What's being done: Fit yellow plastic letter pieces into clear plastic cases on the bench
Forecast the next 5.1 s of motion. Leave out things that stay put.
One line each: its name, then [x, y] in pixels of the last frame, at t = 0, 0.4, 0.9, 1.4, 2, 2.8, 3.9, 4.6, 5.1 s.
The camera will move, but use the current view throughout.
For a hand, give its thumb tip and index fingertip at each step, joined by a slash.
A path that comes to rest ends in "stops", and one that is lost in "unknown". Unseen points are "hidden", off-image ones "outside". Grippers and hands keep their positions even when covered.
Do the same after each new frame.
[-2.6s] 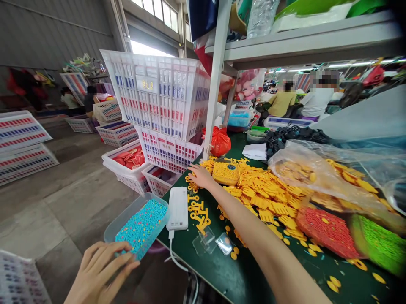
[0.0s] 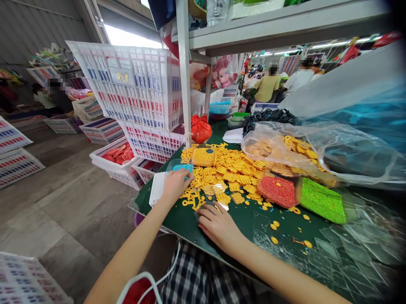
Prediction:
left hand: [193, 178]/[190, 180] [195, 180]/[191, 175] [216, 191]/[214, 186] [239, 185]/[242, 187] [243, 183]/[244, 185] [240, 182]/[243, 184] [222, 169]/[223, 169] [231, 186]/[231, 179] [230, 176]/[231, 175]
right hand: [200, 224]/[198, 224] [236, 216]/[232, 214] [257, 195]/[253, 198] [257, 199]/[252, 202] [249, 206]/[246, 210] [241, 219]/[244, 225] [249, 200]/[245, 204] [248, 202]/[242, 202] [242, 205]/[236, 203]

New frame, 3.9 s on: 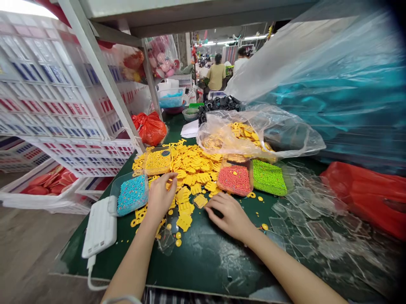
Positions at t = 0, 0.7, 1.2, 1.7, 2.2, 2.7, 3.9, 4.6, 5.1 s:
yellow slotted plastic piece with ring: hidden hidden hidden hidden [203, 207] [206, 221] [193, 271] [203, 237] [207, 220]
left hand: [176, 179]/[178, 176] [190, 194]/[191, 183] [186, 184]/[189, 181] [197, 197]/[200, 195] [206, 208]/[209, 202] [203, 200]/[206, 203] [267, 204]/[264, 204] [220, 177]/[225, 168] [189, 195]/[189, 192]
right hand: [207, 208]/[205, 212] [208, 208]/[204, 209] [203, 214]/[198, 212] [206, 212]/[200, 210] [206, 210]/[204, 204] [201, 222]/[198, 213] [186, 266]/[188, 272] [203, 222]/[202, 224] [204, 233]/[209, 214]

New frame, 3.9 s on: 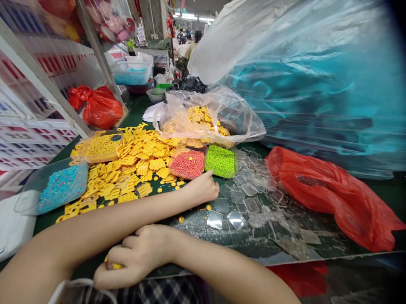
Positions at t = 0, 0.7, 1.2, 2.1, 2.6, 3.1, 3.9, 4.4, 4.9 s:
yellow slotted plastic piece with ring: [115, 265] [138, 227] [150, 209] [149, 204] [150, 205] [152, 208] [140, 215] stops
left hand: [213, 188]/[212, 187] [155, 163]/[162, 154] [116, 185]/[122, 182] [141, 196]/[145, 193] [140, 199]/[145, 193] [147, 203]/[146, 204] [32, 182]/[43, 183] [54, 204]/[44, 206] [53, 198]/[43, 202]
right hand: [105, 262]/[109, 267] [143, 212]/[141, 214] [143, 223]/[153, 203] [153, 211]/[158, 202] [152, 215]/[158, 202] [154, 215]/[155, 204] [140, 221]/[143, 212] stops

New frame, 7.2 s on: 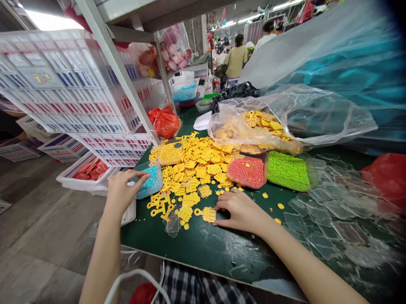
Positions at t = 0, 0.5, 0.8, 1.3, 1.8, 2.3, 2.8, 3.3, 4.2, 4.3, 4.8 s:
left hand: [150, 176]/[149, 177] [164, 152]/[160, 153] [169, 157]/[166, 156] [176, 153]/[173, 153] [214, 210]/[213, 211] [215, 215]/[216, 215] [211, 207]/[212, 206] [211, 208]/[208, 207] [260, 167]/[254, 169] [263, 171]/[258, 171] [259, 172]/[255, 171]

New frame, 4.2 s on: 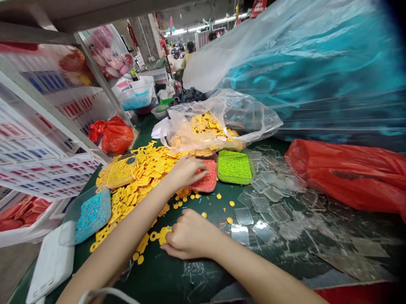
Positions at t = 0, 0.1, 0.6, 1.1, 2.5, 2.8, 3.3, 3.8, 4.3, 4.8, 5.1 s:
left hand: [209, 172]/[206, 175] [213, 175]/[210, 176] [211, 177]/[208, 176] [163, 230]/[165, 228] [170, 240]/[172, 239] [172, 238]/[172, 239] [162, 233]/[163, 235] [164, 236]/[165, 236] [167, 239]/[168, 237] [169, 245]/[170, 247] [165, 236]/[165, 236]
right hand: [162, 247]/[176, 242] [162, 247]/[177, 242] [165, 243]/[178, 238] [172, 246]/[182, 239] [171, 243]/[182, 239] [171, 243]/[183, 237] [174, 243]/[182, 240] [173, 246]/[180, 236] [170, 248]/[179, 233] stops

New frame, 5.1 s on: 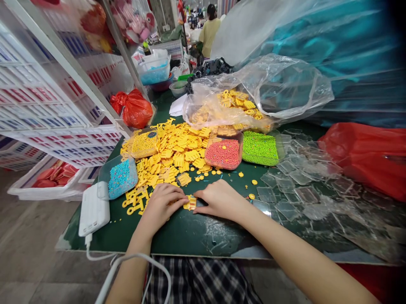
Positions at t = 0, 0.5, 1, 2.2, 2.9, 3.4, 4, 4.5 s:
left hand: [189, 200]/[187, 201] [188, 197]/[185, 198] [192, 198]/[187, 200] [190, 199]/[186, 202] [143, 138]/[140, 141] [232, 145]/[224, 149] [261, 153]/[259, 151] [255, 156]/[249, 157]

